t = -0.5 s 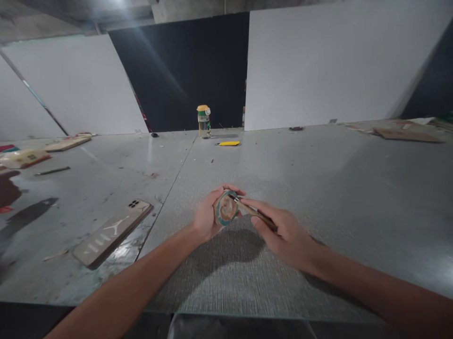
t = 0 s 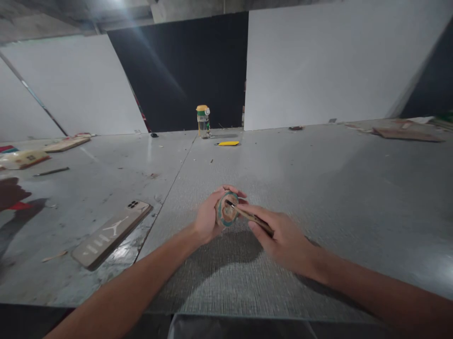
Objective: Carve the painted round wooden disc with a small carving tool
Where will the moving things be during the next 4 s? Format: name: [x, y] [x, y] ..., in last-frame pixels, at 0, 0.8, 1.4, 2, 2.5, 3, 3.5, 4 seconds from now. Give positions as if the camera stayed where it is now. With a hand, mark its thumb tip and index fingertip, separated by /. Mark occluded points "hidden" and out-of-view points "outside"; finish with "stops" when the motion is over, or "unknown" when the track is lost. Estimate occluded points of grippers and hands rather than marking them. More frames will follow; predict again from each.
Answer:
round wooden disc with teal rim: [227, 209] [222, 204] [218, 201] [223, 206] [226, 206] [222, 201] [221, 198] [219, 203]
small wooden-handled carving tool: [251, 218] [253, 213] [252, 212] [255, 214] [252, 215] [256, 208] [255, 210] [254, 217]
left hand: [226, 188]/[237, 194] [228, 215]/[232, 206] [219, 185]/[230, 188] [223, 186]/[237, 189] [226, 188]/[239, 187] [214, 187]/[239, 187] [216, 187]/[236, 184] [215, 185]/[236, 196]
right hand: [251, 222]/[234, 206] [250, 216]/[240, 204] [251, 217]/[239, 205] [253, 217]/[240, 202] [250, 219]/[236, 204] [256, 211]/[243, 198] [254, 211]/[240, 199] [252, 221]/[236, 211]

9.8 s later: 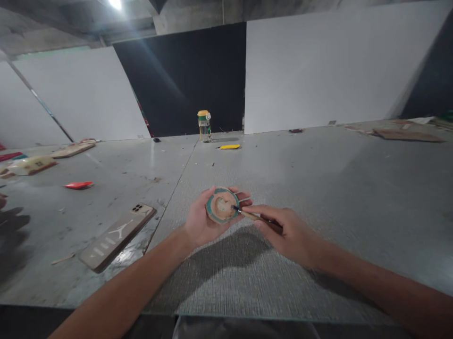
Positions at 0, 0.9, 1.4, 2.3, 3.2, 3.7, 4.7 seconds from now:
round wooden disc with teal rim: [223, 205] [220, 202] [223, 204] [226, 204] [227, 195] stops
left hand: [217, 186]/[237, 192] [214, 185]/[231, 189] [224, 190]/[236, 193] [217, 184]/[236, 184] [233, 205]/[232, 190] [219, 183]/[236, 190] [236, 201]/[234, 182]
right hand: [256, 222]/[241, 212] [256, 217]/[241, 206] [255, 222]/[241, 214] [254, 221]/[242, 212] [255, 217]/[242, 208] [256, 216]/[244, 208] [256, 215]/[244, 203]

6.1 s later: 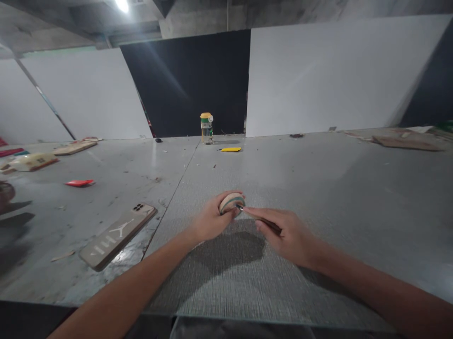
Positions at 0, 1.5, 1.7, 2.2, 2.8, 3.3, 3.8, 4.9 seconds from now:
left hand: [243, 210]/[246, 197] [240, 213]/[244, 197] [238, 212]/[243, 196] [240, 206]/[240, 186] [227, 190]/[250, 199] [230, 195]/[250, 197] [227, 189]/[245, 194] [227, 192]/[248, 200]
right hand: [259, 223]/[241, 211] [258, 221]/[244, 210] [256, 220]/[243, 209] [255, 217]/[245, 206] stops

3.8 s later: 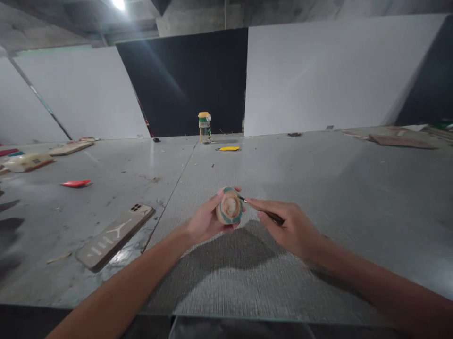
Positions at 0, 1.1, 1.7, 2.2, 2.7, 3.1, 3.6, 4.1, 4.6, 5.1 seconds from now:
round wooden disc with teal rim: [229, 206] [230, 209] [232, 210] [232, 210] [233, 210] [227, 205] [227, 202] [224, 201] [223, 202] [234, 197]
left hand: [224, 188]/[243, 192] [224, 191]/[245, 199] [225, 192]/[248, 202] [225, 192]/[248, 197] [225, 192]/[247, 197] [221, 187]/[241, 192] [219, 191]/[238, 194] [216, 186]/[235, 206] [214, 184]/[238, 193] [222, 188]/[240, 192]

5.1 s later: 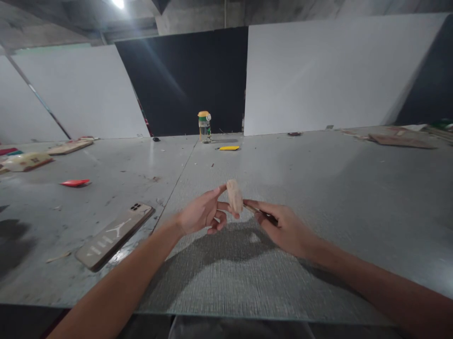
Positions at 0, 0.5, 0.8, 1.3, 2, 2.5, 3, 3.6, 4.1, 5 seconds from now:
round wooden disc with teal rim: [234, 197] [252, 204] [252, 204] [248, 213] [233, 205] [224, 196] [222, 198] [223, 202] [224, 204] [224, 206]
small wooden-handled carving tool: [262, 213] [259, 225] [266, 197] [257, 205] [260, 196] [254, 214] [254, 215] [253, 218] [253, 218] [254, 222]
left hand: [222, 188]/[239, 192] [247, 210]/[250, 212] [228, 200]/[234, 198] [236, 214]/[235, 194] [241, 213]/[242, 193] [237, 207]/[234, 187] [236, 209]/[235, 189] [226, 193]/[235, 191] [220, 187]/[235, 190] [223, 193]/[237, 192]
right hand: [257, 216]/[241, 202] [252, 225]/[234, 219] [257, 210]/[257, 191] [249, 226]/[251, 190] [258, 198]/[253, 189] [252, 217]/[240, 208] [253, 218]/[240, 207] [254, 224]/[237, 210] [253, 222]/[238, 211] [253, 226]/[236, 213]

